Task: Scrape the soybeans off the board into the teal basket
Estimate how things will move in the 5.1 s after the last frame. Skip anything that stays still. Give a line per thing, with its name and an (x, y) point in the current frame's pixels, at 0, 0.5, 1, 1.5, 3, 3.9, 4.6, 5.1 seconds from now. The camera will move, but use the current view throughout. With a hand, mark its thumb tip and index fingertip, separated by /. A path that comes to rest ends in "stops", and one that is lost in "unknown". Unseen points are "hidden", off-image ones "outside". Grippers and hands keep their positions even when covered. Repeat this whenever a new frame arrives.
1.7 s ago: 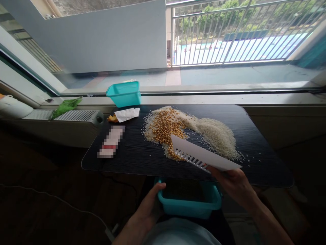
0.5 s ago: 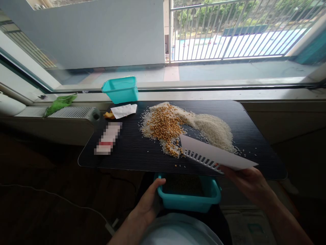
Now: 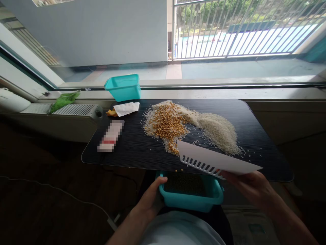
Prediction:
white slotted plastic scraper: (214, 161) (202, 164) (227, 154) (218, 153) (210, 149) (207, 154) (195, 162) (189, 160)
teal basket with dark contents: (190, 191) (185, 190) (185, 189) (186, 189) (186, 189) (186, 189) (183, 188) (179, 187)
left hand: (166, 176)/(173, 176) (163, 176)/(169, 175) (163, 176)/(167, 175) (163, 176)/(168, 175) (163, 176)/(168, 175) (163, 176)/(168, 175) (160, 176)/(167, 175) (157, 175)/(163, 174)
right hand: (220, 171)/(217, 170) (212, 175)/(208, 173) (231, 167)/(230, 171) (222, 166)/(219, 165) (213, 161)/(213, 164) (213, 168)/(210, 166) (203, 173)/(198, 166) (195, 171)/(193, 165)

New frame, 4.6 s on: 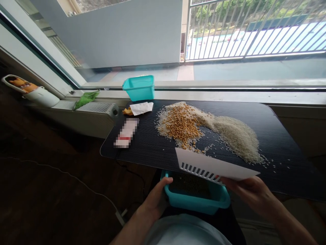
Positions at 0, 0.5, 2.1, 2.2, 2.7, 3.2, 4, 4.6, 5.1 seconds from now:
white slotted plastic scraper: (211, 167) (204, 164) (238, 151) (236, 151) (222, 153) (218, 154) (225, 155) (221, 157) (214, 157)
teal basket with dark contents: (196, 192) (192, 190) (195, 192) (195, 192) (195, 192) (192, 191) (189, 189) (187, 187) (174, 181)
left hand: (173, 177)/(178, 177) (170, 176)/(175, 175) (173, 176)/(178, 175) (173, 176)/(178, 175) (172, 176)/(176, 175) (170, 176)/(174, 174) (168, 175)/(172, 174) (167, 175)/(170, 173) (155, 171)/(160, 171)
right hand: (220, 179)/(214, 172) (211, 176)/(208, 170) (239, 166)/(239, 170) (237, 166)/(238, 173) (225, 168)/(224, 168) (223, 169)/(223, 170) (228, 170)/(228, 172) (225, 172)/(225, 174) (217, 173)/(218, 175)

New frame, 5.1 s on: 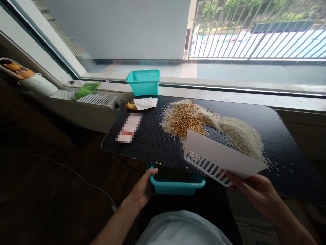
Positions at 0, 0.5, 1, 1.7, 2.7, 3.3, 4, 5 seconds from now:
white slotted plastic scraper: (220, 158) (170, 152) (204, 148) (222, 154) (214, 151) (219, 153) (224, 161) (215, 161)
teal basket with dark contents: (176, 179) (171, 178) (171, 181) (190, 189) (190, 188) stops
left hand: (158, 168)/(162, 168) (152, 169)/(157, 168) (151, 172)/(156, 171) (168, 175)/(172, 174) stops
right hand: (224, 173)/(224, 176) (181, 160)/(178, 161) (208, 162)/(205, 162) (228, 167)/(224, 169) (222, 166)/(219, 167) (225, 169)/(221, 169) (233, 175)/(227, 173) (225, 173)/(218, 171)

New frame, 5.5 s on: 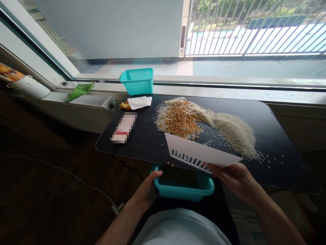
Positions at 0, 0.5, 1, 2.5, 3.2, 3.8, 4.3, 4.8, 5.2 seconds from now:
white slotted plastic scraper: (199, 153) (237, 148) (231, 145) (229, 157) (226, 151) (221, 148) (223, 155) (228, 155) (230, 159)
teal basket with dark contents: (183, 182) (186, 184) (195, 189) stops
left hand: (161, 170)/(167, 169) (165, 171)/(169, 170) (173, 173)/(176, 172) stops
right hand: (206, 166)/(199, 161) (237, 163)/(235, 168) (234, 160)/(231, 160) (237, 171)/(233, 172) (236, 165)/(233, 170) (234, 162)/(228, 165) (235, 167)/(231, 170) (239, 169)/(234, 170) (242, 173)/(238, 173)

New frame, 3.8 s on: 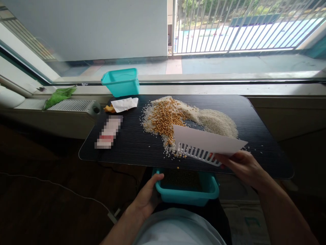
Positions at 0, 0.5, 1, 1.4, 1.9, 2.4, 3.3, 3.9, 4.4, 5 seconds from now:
white slotted plastic scraper: (205, 144) (208, 151) (213, 150) (215, 154) (207, 152) (209, 152) (210, 157) (212, 152) (195, 154) (231, 138)
right hand: (216, 157)/(213, 160) (218, 162)/(217, 165) (223, 163)/(220, 164) (225, 166)/(223, 167) (218, 165)/(213, 164) (219, 165)/(215, 165) (221, 169)/(219, 172) (220, 166)/(218, 167) (199, 169)/(196, 166) (228, 154)/(227, 154)

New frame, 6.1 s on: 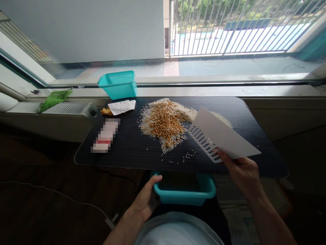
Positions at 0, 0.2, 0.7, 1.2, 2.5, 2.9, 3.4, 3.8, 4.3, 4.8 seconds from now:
white slotted plastic scraper: (219, 135) (204, 136) (196, 143) (187, 140) (205, 153) (205, 155) (204, 154) (202, 156) (205, 163) (202, 158)
right hand: (217, 151)/(216, 152) (207, 151)/(205, 149) (201, 155)/(198, 149) (194, 151)/(191, 145) (213, 166)/(209, 162) (212, 168)/(209, 164) (212, 167)/(207, 161) (211, 167)/(206, 162) (214, 175)/(212, 174) (210, 173)/(205, 168)

